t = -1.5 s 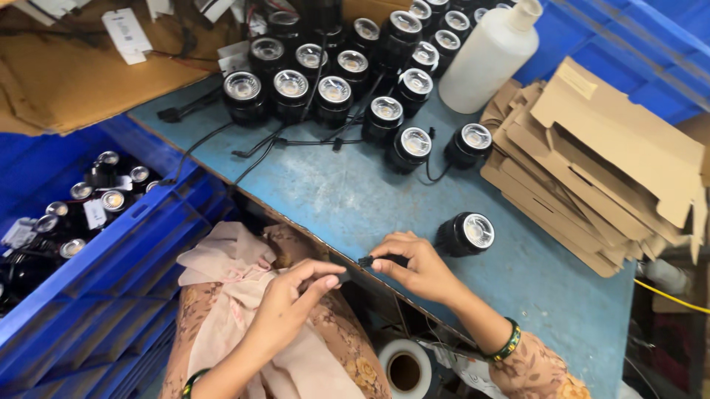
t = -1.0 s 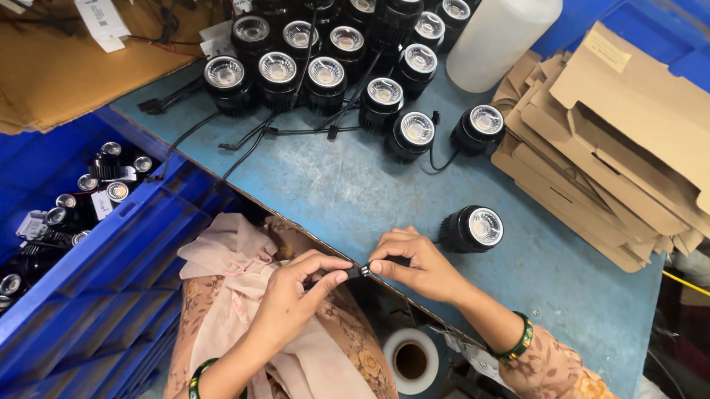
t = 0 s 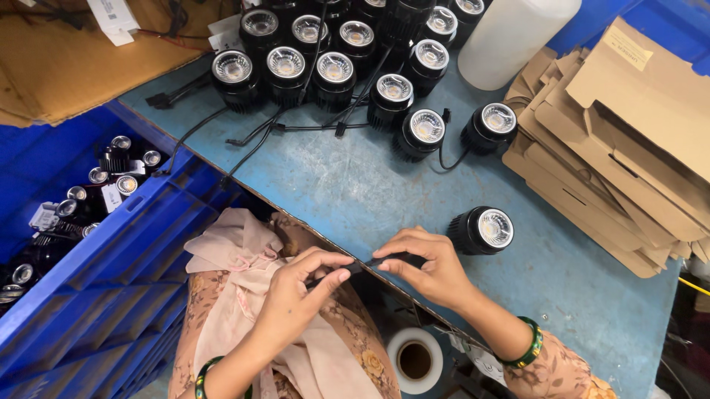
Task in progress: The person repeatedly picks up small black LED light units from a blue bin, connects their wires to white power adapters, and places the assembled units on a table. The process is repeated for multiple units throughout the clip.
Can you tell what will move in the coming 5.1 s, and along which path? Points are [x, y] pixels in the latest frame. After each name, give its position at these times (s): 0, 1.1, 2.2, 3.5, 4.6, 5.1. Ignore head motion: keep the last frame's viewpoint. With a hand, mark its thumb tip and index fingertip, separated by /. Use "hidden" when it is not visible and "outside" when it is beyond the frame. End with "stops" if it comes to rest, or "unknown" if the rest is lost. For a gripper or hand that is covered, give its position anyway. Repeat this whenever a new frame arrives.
black LED light unit: [483, 231] [483, 231] [483, 231] [483, 231] [478, 230] [361, 220]
left hand: [346, 277]/[349, 262] [350, 286]/[352, 269] [354, 279]/[345, 252] [355, 278]/[344, 260] [353, 297]/[349, 268] [295, 327]/[282, 232]
right hand: [382, 268]/[379, 255] [377, 276]/[380, 267] [373, 277]/[378, 271] [370, 284]/[367, 258] [449, 248]/[494, 195] [339, 256]/[364, 166]

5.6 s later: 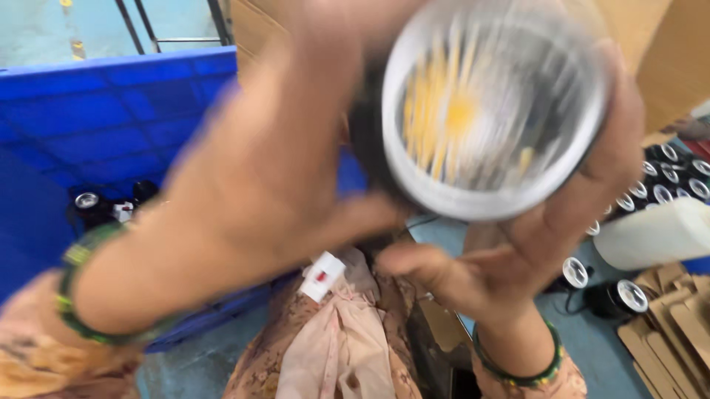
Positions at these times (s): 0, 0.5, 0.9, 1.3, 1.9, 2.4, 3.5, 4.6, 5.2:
black LED light unit: [486, 111] [168, 2] [254, 138] [275, 168] hidden hidden hidden hidden hidden
white power adapter with wires: [322, 277] [182, 160] [243, 180] [269, 196] [277, 196] [278, 197] hidden hidden hidden
white power adapter with wires: [384, 104] [384, 104] [384, 104] [384, 104] [384, 104] [384, 104] [384, 104] [356, 232] [368, 304]
left hand: [392, 196]/[372, 37] [209, 73]/outside [264, 162]/[254, 118] [288, 185]/[280, 153] [288, 222]/[294, 191] [263, 206]/[265, 199] [362, 164]/[362, 150] [333, 220]/[366, 216] [351, 293]/[366, 276]
right hand: [397, 234]/[534, 116] [306, 208]/[312, 195] [316, 223]/[319, 214] [317, 223]/[321, 215] [322, 225]/[327, 220] [322, 225]/[326, 219] [443, 338]/[470, 317] [401, 332]/[402, 302] [437, 317]/[439, 313]

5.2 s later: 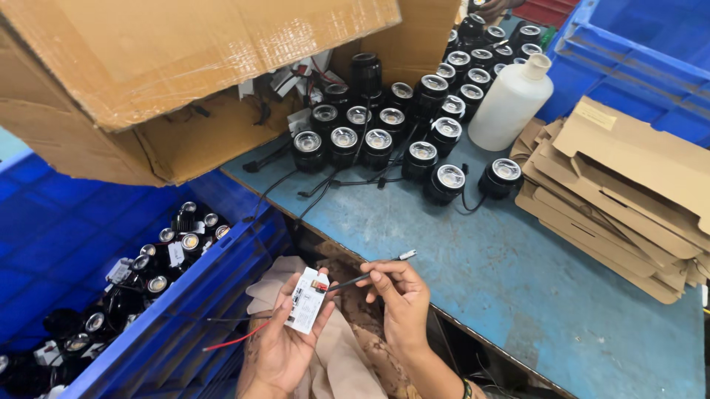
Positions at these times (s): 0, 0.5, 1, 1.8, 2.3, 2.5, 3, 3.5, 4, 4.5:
black LED light unit: [500, 177] [500, 177] [500, 177] [500, 177] [500, 177] [500, 177] [499, 179] [489, 284] [482, 277] [482, 277]
white power adapter with wires: [307, 299] [307, 307] [329, 290] [324, 322] [298, 389] [341, 351] [319, 381] [349, 361] hidden hidden
left hand: [287, 299]/[299, 275] [292, 303]/[301, 281] [293, 313]/[299, 296] [311, 350]/[304, 351] [306, 334]/[314, 311] [315, 343]/[323, 320] [320, 348]/[325, 333] [361, 336]/[369, 321] [370, 313]/[379, 300] [371, 324]/[382, 313]
right hand: [377, 274]/[378, 268] [341, 301]/[334, 291] [362, 282]/[349, 279] [339, 306]/[332, 312] [295, 364]/[292, 350] [381, 323]/[379, 313] [487, 208]/[484, 202] [415, 286]/[410, 275] [403, 307]/[402, 313] [406, 318]/[408, 322]

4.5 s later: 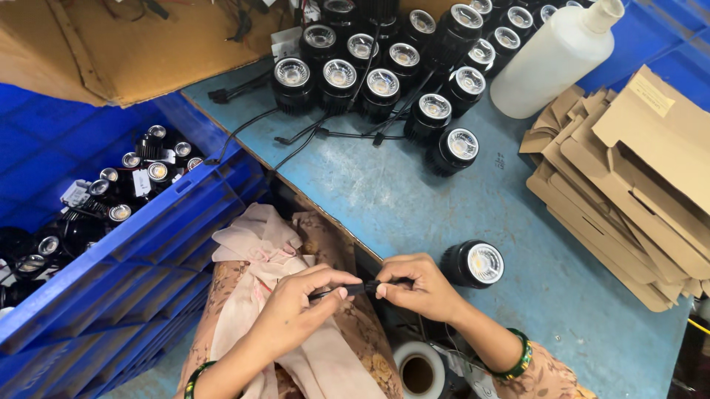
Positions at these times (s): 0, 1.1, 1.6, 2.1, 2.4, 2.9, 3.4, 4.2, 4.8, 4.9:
black LED light unit: [474, 264] [474, 264] [474, 264] [474, 264] [467, 257] outside outside [110, 182] [111, 205] hidden
white power adapter with wires: hidden hidden hidden hidden hidden [110, 344] outside [125, 231] hidden hidden
left hand: [342, 295]/[356, 284] [350, 304]/[346, 282] [348, 295]/[334, 281] [406, 298]/[422, 236] [454, 286]/[481, 232] outside outside [140, 197]/[107, 171] [150, 220]/[134, 195] [130, 204]/[122, 188]
right hand: [381, 290]/[383, 294] [373, 303]/[375, 298] [368, 299]/[369, 297] [352, 323]/[354, 307] [355, 308]/[351, 286] [366, 254]/[376, 232] [217, 207]/[208, 187] [187, 169]/[189, 168] [195, 171]/[195, 167] [193, 172]/[193, 168]

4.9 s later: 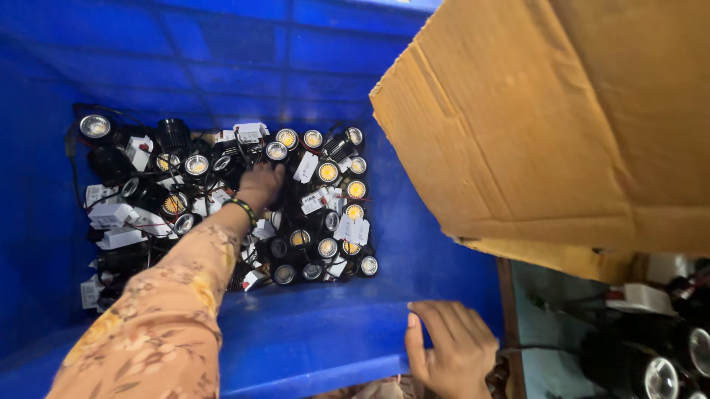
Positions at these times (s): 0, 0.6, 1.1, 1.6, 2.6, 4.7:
left hand: [278, 184]/[283, 163] [310, 238]/[328, 202] [334, 298]/[353, 261] [570, 247]/[568, 221] outside/[702, 210] [552, 233]/[538, 219]
right hand: [414, 313]/[415, 306] [381, 309]/[394, 300] outside outside outside unknown

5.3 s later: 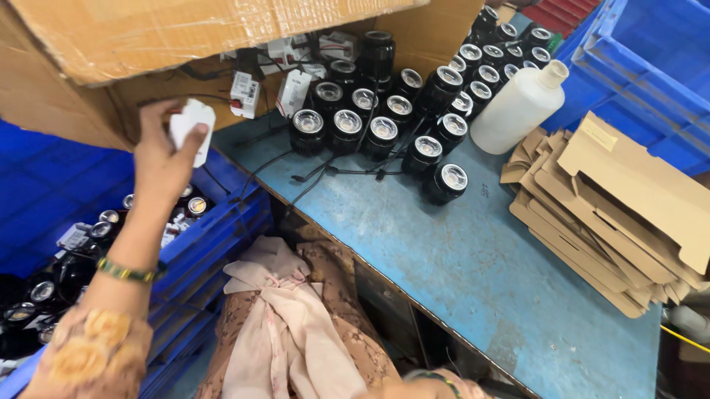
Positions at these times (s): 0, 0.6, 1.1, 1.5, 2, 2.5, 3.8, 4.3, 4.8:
black LED light unit: [446, 184] [446, 184] [446, 184] [446, 184] [439, 176] [524, 258] [501, 273] stops
white power adapter with wires: [193, 131] [270, 280] [295, 318] [313, 345] [333, 374] [337, 373] hidden hidden [327, 310]
left hand: [207, 124]/[179, 102] [270, 284]/[267, 254] [255, 315]/[261, 292] [322, 328]/[331, 305] [333, 348]/[339, 335] [343, 347]/[350, 336] [377, 321]/[380, 307] [391, 324]/[393, 313] [395, 321]/[395, 307]
right hand: outside/[329, 398] [367, 292]/[353, 279] [330, 306]/[317, 312] [324, 341]/[326, 321] [423, 181]/[450, 158] [511, 269]/[520, 233] [416, 304]/[413, 300] [415, 310]/[416, 309] [412, 310]/[418, 304]

